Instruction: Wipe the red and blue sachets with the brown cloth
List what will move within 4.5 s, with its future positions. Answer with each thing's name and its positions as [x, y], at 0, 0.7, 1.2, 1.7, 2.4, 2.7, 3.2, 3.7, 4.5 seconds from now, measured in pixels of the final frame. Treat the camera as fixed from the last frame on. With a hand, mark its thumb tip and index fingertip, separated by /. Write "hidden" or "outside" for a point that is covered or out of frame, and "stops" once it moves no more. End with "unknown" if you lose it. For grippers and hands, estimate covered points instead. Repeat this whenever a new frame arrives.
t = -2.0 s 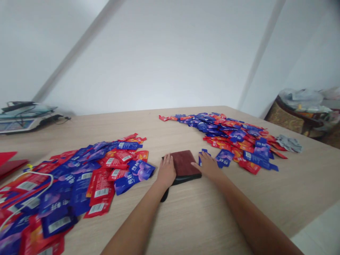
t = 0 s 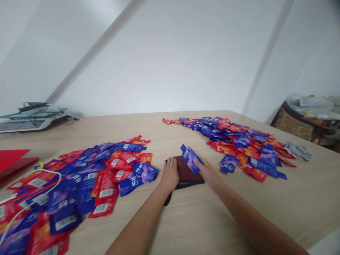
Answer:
blue sachet: [191, 159] [189, 164] [191, 158] [146, 157] stops
blue sachet: [229, 164] [229, 164] [229, 164] [229, 164] [211, 159] [213, 163] [180, 171] [189, 166] [200, 160]
right hand: [195, 161]/[193, 155] [185, 186]/[185, 168] [193, 158]/[192, 155] [198, 155]/[193, 149] [212, 164]/[213, 157] [212, 156]/[214, 158] [179, 166]/[176, 158] [187, 166]/[183, 158] [199, 159]/[197, 143]

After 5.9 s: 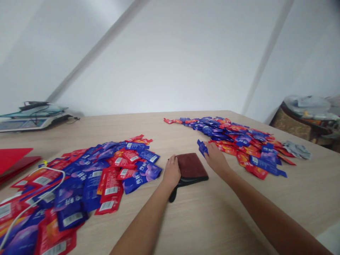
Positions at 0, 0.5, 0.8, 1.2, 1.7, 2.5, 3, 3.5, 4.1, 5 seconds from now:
blue sachet: [203, 149] [186, 164] [194, 178] [198, 160] [189, 155] [191, 165] [196, 161] [131, 210] stops
red sachet: [227, 149] [227, 149] [227, 149] [227, 149] [227, 149] [227, 149] [227, 149] [219, 145] [206, 153] [201, 158]
right hand: [205, 153]/[203, 143] [183, 177]/[183, 161] [196, 193]/[189, 175] [202, 160]/[199, 155] [184, 162]/[185, 153] [189, 180]/[190, 164] [197, 158]/[194, 160] [217, 149]/[219, 143] [207, 153]/[206, 147] [199, 167]/[199, 159]

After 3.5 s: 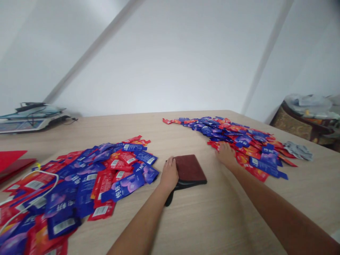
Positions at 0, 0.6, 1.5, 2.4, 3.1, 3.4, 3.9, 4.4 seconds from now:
red sachet: [218, 147] [204, 155] [200, 160] [184, 162] [211, 159] [215, 155] [190, 163] [194, 176]
left hand: [174, 169]/[175, 159] [173, 168]/[175, 159] [174, 168]/[175, 159] [174, 168]/[176, 159] [174, 169]/[176, 159] [174, 168]/[176, 159] [174, 168]/[176, 159] [180, 168]/[179, 161]
right hand: [216, 150]/[219, 144] [205, 155]/[205, 149] [197, 169]/[197, 161] [184, 175]/[179, 164] [209, 168]/[207, 157] [216, 157]/[213, 150] [190, 165]/[190, 153] [198, 190]/[190, 173]

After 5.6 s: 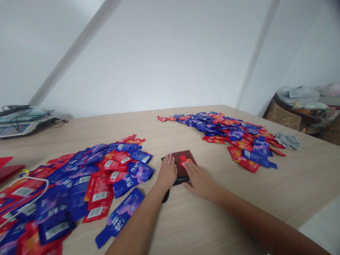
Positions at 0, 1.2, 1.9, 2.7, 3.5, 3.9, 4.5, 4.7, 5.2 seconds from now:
red sachet: [186, 162] [124, 175] stops
red sachet: hidden hidden [215, 151] [206, 143] [187, 157] [199, 155] [184, 162] [189, 160] [202, 155]
red sachet: [213, 140] [209, 140] [203, 149] [216, 150] stops
right hand: [185, 183]/[184, 165] [215, 142]/[215, 136] [206, 152]/[210, 150] [209, 145]/[209, 140] [187, 167]/[187, 158] [203, 154]/[201, 144] [184, 165]/[180, 157] [190, 162]/[187, 155] [205, 158]/[202, 146]

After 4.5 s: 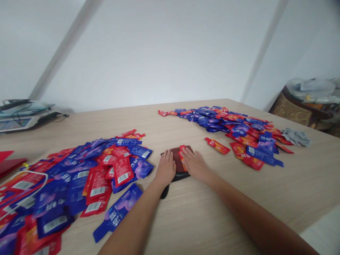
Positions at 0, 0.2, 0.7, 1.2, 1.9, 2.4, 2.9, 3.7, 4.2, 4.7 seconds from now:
red sachet: [184, 157] [190, 155] [203, 151] [185, 154] [189, 156] [179, 156] [197, 160] [101, 210] stops
red sachet: [217, 146] [217, 146] [217, 146] [217, 146] [217, 146] [217, 146] [217, 146] [211, 143] [184, 157] [184, 152]
right hand: [183, 162]/[180, 153] [189, 159]/[187, 151] [206, 154]/[203, 142] [180, 167]/[181, 153] [193, 153]/[189, 148] [179, 172]/[180, 155] [201, 166]/[195, 160] [217, 148]/[216, 141] [186, 156]/[184, 146] [183, 162]/[183, 151]

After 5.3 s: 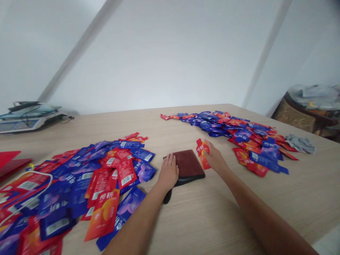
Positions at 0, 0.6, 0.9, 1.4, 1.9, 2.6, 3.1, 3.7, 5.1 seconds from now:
red sachet: [203, 154] [191, 155] [204, 153] [208, 154] [189, 160] [191, 154] [185, 158] [196, 157] [126, 160]
red sachet: [241, 156] [241, 156] [241, 156] [241, 156] [241, 156] [241, 156] [241, 156] [241, 156] [206, 157]
right hand: [205, 153]/[203, 141] [187, 164]/[186, 155] [197, 160]/[200, 152] [211, 153]/[209, 143] [182, 176]/[186, 157] [199, 156]/[195, 150] [181, 176]/[182, 158] [196, 153]/[196, 153] [205, 158]/[206, 147]

